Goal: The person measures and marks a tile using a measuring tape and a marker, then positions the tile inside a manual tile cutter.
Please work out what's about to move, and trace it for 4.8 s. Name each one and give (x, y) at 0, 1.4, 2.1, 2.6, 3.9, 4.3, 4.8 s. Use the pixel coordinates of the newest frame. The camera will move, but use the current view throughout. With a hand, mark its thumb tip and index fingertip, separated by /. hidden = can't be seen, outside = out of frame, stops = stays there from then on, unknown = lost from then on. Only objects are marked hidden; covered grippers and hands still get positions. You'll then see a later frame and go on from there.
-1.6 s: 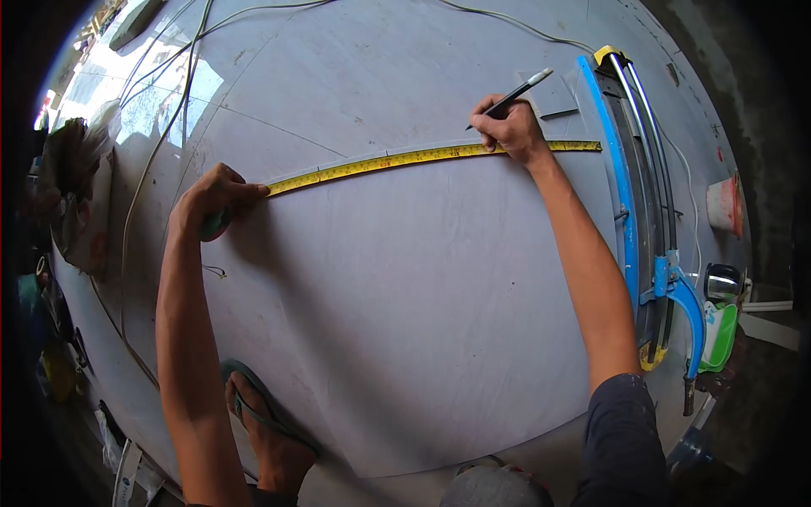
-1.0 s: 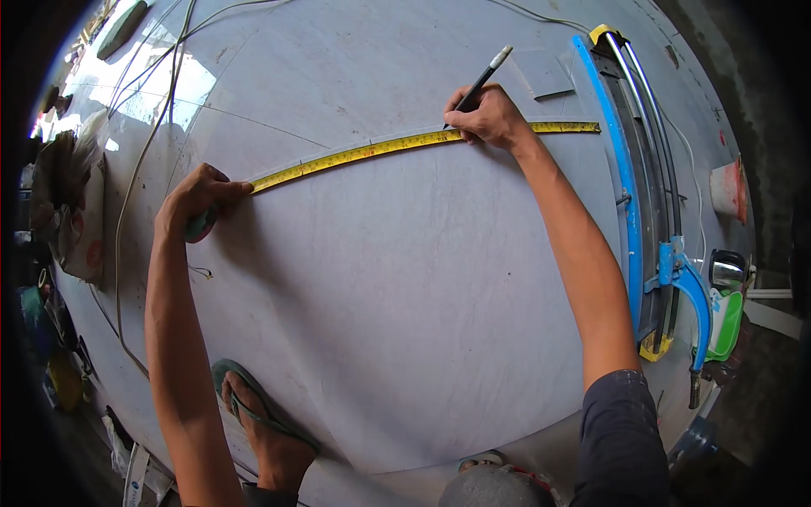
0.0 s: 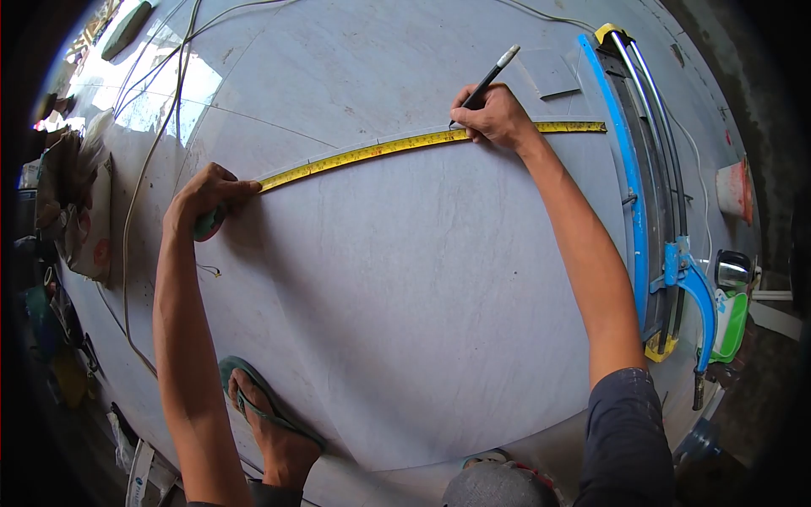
yellow measuring tape with green case: (375, 150) (394, 147) (398, 144) (397, 145) (396, 143) (412, 141) (417, 138)
black marker with white end: (485, 84) (562, 84) (550, 86) (550, 86) (550, 85) (617, 94) (629, 103)
right hand: (452, 115)/(457, 118) (525, 103)/(527, 106) (522, 110)/(525, 115) (521, 110)/(524, 115) (521, 103)/(524, 108) (585, 88)/(582, 92) (604, 93)/(599, 95)

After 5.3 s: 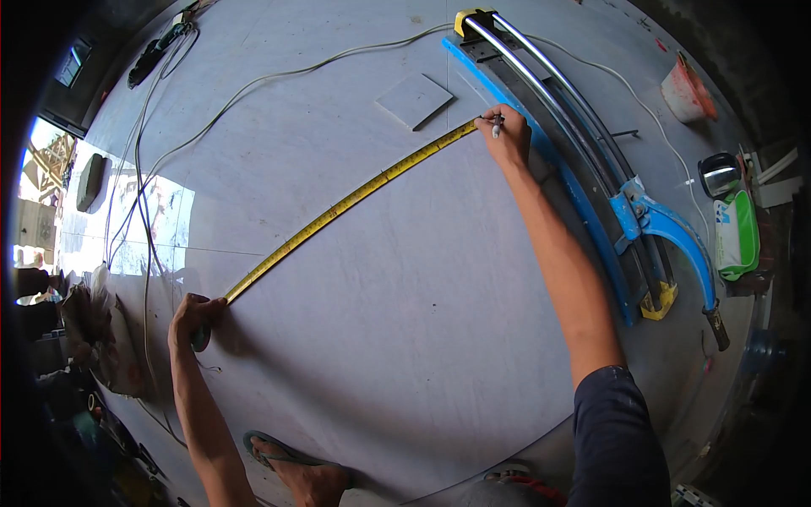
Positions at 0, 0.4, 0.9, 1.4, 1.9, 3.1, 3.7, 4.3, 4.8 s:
black marker with white end: (495, 124) (498, 123) (474, 108) (454, 98) (451, 99) (451, 99) (452, 99) (453, 98) (485, 97)
right hand: (479, 121)/(488, 121) (483, 121)/(495, 122) (443, 113)/(443, 120) (435, 125)/(440, 129) (433, 127)/(439, 132) (432, 123)/(440, 131) (430, 125)/(437, 130) (430, 126)/(434, 128) (452, 95)/(448, 97)

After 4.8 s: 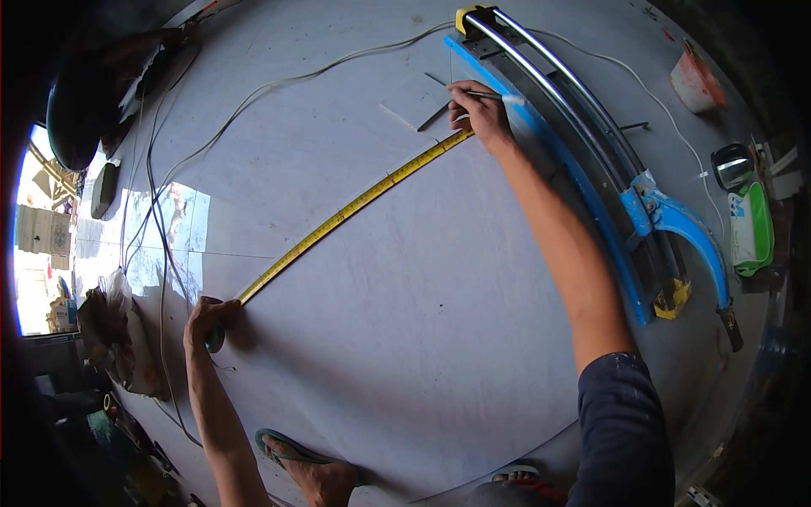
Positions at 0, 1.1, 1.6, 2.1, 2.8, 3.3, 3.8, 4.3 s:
yellow measuring tape with green case: (336, 219) (276, 413) (285, 438) (280, 425) stops
black marker with white end: (487, 95) (492, 212) (555, 502) outside outside hidden outside outside
left hand: (235, 303)/(226, 318) outside outside outside/(308, 505) outside outside outside outside
right hand: (453, 95)/(450, 96) (438, 182)/(438, 173) outside outside outside unknown

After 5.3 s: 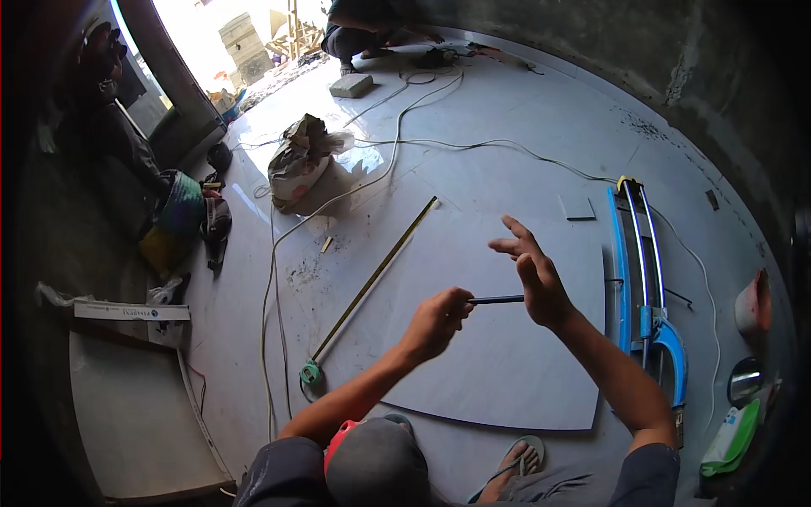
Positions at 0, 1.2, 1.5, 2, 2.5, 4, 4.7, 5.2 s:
black marker with white end: (494, 300) (338, 293) (318, 291) stops
large grey tile: (497, 332) (497, 332) (497, 332) (497, 332) (497, 332) (498, 314) (518, 292) (532, 277)
small grey tile offcut: (636, 223) (636, 223) (645, 223) (664, 232) (678, 240) stops
left hand: (463, 305)/(466, 302) (406, 287)/(403, 269) (345, 356)/(342, 345) unknown
right hand: (532, 251)/(515, 218) (637, 306)/(652, 295) (654, 219)/(650, 232) unknown

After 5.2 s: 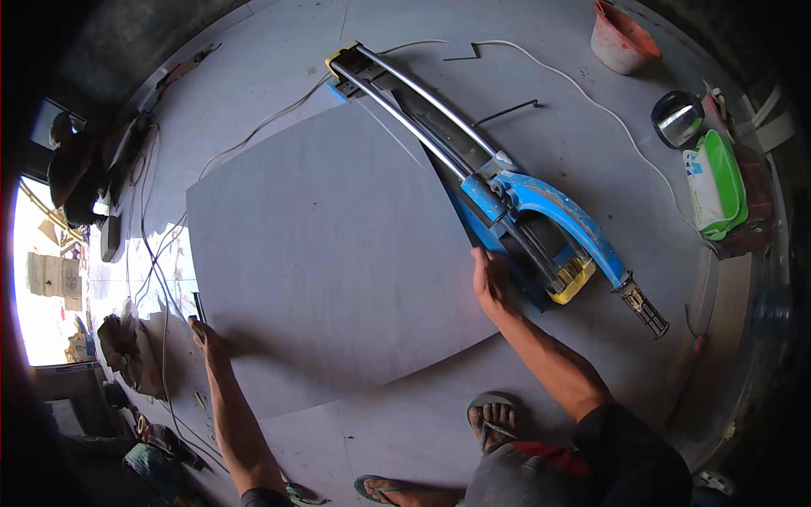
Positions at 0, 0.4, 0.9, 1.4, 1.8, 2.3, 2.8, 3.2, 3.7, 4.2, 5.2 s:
large grey tile: (332, 253) (334, 245) (342, 250) (367, 237) (374, 247) (392, 230) stops
blue manual tile cutter: (469, 171) (469, 171) (469, 171) (458, 153) (447, 134) (452, 149) stops
left hand: (190, 315)/(201, 322) (207, 303)/(218, 310) (213, 298)/(228, 309) (235, 312)/(251, 318) (262, 331)/(279, 336) (283, 328)/(296, 329) (285, 331)/(299, 332) (284, 324)/(299, 327) (283, 321)/(295, 327) stops
right hand: (476, 246)/(476, 264) (472, 231)/(482, 248) (544, 290)/(563, 285) (572, 202)/(607, 210) (506, 76)/(539, 144) (522, 168)/(523, 180) (524, 168)/(531, 181) (522, 167)/(526, 175) (520, 167)/(523, 175) stops

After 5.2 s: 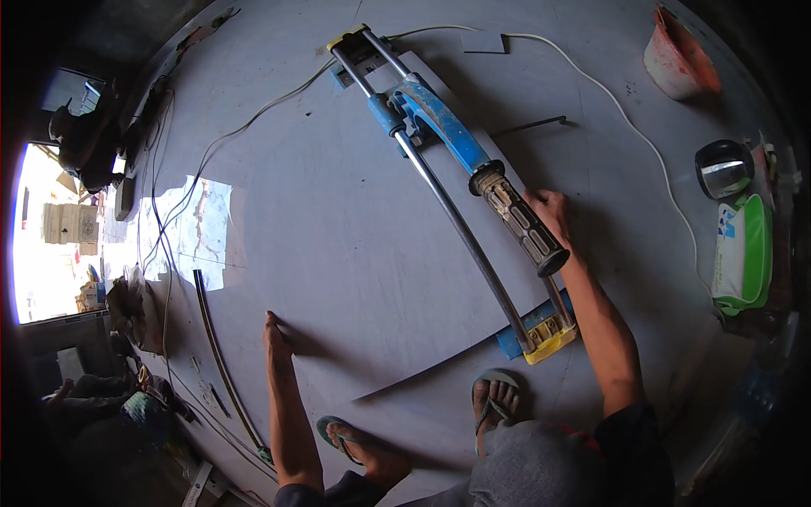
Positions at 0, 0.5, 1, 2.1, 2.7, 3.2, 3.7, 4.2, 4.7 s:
large grey tile: (387, 228) (406, 249) (411, 249) (411, 252) (377, 237) (368, 230) (375, 232) stops
left hand: (266, 308)/(279, 309) (295, 358)/(310, 353) (290, 353)/(305, 348) (291, 355)/(306, 349) (281, 342)/(297, 340) (279, 336)/(293, 350) (280, 334)/(291, 349) (279, 335)/(291, 351) (276, 333)/(290, 342)
right hand: (523, 191)/(528, 204) (566, 266)/(564, 268) (563, 268)/(563, 269) (562, 267)/(561, 266) (558, 241)/(556, 239) (543, 220)/(544, 221) stops

